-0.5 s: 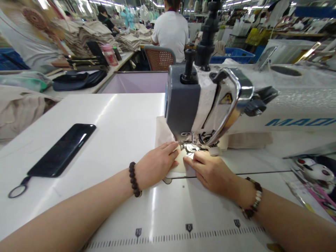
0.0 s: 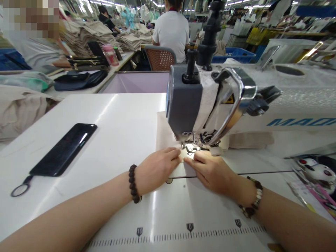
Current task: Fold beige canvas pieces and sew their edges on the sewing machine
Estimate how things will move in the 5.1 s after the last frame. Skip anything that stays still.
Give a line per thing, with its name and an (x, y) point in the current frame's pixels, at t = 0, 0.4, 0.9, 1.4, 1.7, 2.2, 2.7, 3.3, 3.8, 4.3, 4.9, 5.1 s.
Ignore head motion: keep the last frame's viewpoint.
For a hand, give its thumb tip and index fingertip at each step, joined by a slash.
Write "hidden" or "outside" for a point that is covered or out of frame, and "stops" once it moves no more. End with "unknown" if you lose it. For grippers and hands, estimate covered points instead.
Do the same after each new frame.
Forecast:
beige canvas piece: (168, 139) (166, 133) (165, 132) (147, 166) (147, 170) (149, 155) (149, 142) (155, 124) (157, 103) stops
beige canvas piece: (250, 140) (250, 140) (250, 140) (250, 140) (250, 140) (250, 140) (250, 140) (250, 140) (250, 140) (243, 143) outside (193, 239)
left hand: (179, 165)/(182, 163) (181, 157)/(183, 154) (181, 156)/(182, 153) (180, 175)/(181, 173) (181, 183)/(183, 185) (177, 168)/(184, 169) (177, 152)/(184, 150) (163, 144)/(165, 142) (163, 144)/(166, 141) (164, 147)/(168, 142) (207, 246)/(209, 244) (153, 226)/(166, 232)
right hand: (195, 165)/(185, 162) (197, 162)/(185, 155) (197, 162)/(186, 156) (198, 168)/(189, 167) (196, 181)/(194, 183) (195, 168)/(187, 167) (198, 161)/(185, 154) (198, 160)/(191, 155) (220, 146)/(222, 146) (234, 137)/(228, 140) outside outside

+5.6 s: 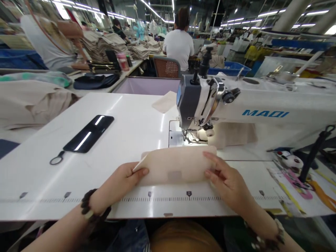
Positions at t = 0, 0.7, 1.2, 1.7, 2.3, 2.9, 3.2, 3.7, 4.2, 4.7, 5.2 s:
beige canvas piece: (177, 166) (172, 169) (172, 169) (172, 169) (171, 166) (173, 167) (173, 168) (175, 168) (168, 171) (176, 145) (177, 133)
left hand: (150, 168)/(146, 180) (146, 171)/(150, 162) (146, 171)/(150, 163) (146, 171)/(150, 166) (149, 168)/(150, 162) (147, 170)/(148, 162) (149, 171)/(149, 163) (168, 174)/(174, 167) (151, 173)/(146, 152) (177, 149)/(174, 137) (182, 148)/(181, 139)
right hand: (207, 170)/(203, 154) (200, 180)/(197, 170) (199, 183)/(196, 171) (199, 183)/(197, 171) (198, 175)/(194, 170) (199, 175)/(195, 169) (199, 177)/(202, 170) (182, 181)/(177, 170) (176, 186)/(173, 168) (191, 165)/(187, 164) (191, 154)/(187, 152)

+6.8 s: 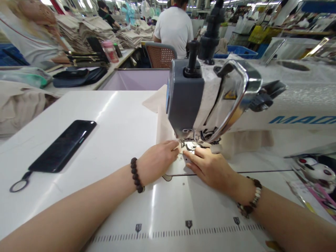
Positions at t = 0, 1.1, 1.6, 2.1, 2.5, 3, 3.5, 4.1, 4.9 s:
beige canvas piece: (168, 130) (145, 162) (147, 156) (148, 140) (148, 139) (125, 127) (169, 164) (169, 142) (169, 140)
right hand: (188, 163)/(184, 153) (195, 171)/(190, 173) (194, 168)/(189, 168) (195, 161)/(185, 151) (196, 161)/(185, 152) (196, 161)/(185, 153) (195, 162)/(186, 158) (194, 166)/(186, 163) (193, 165)/(185, 163)

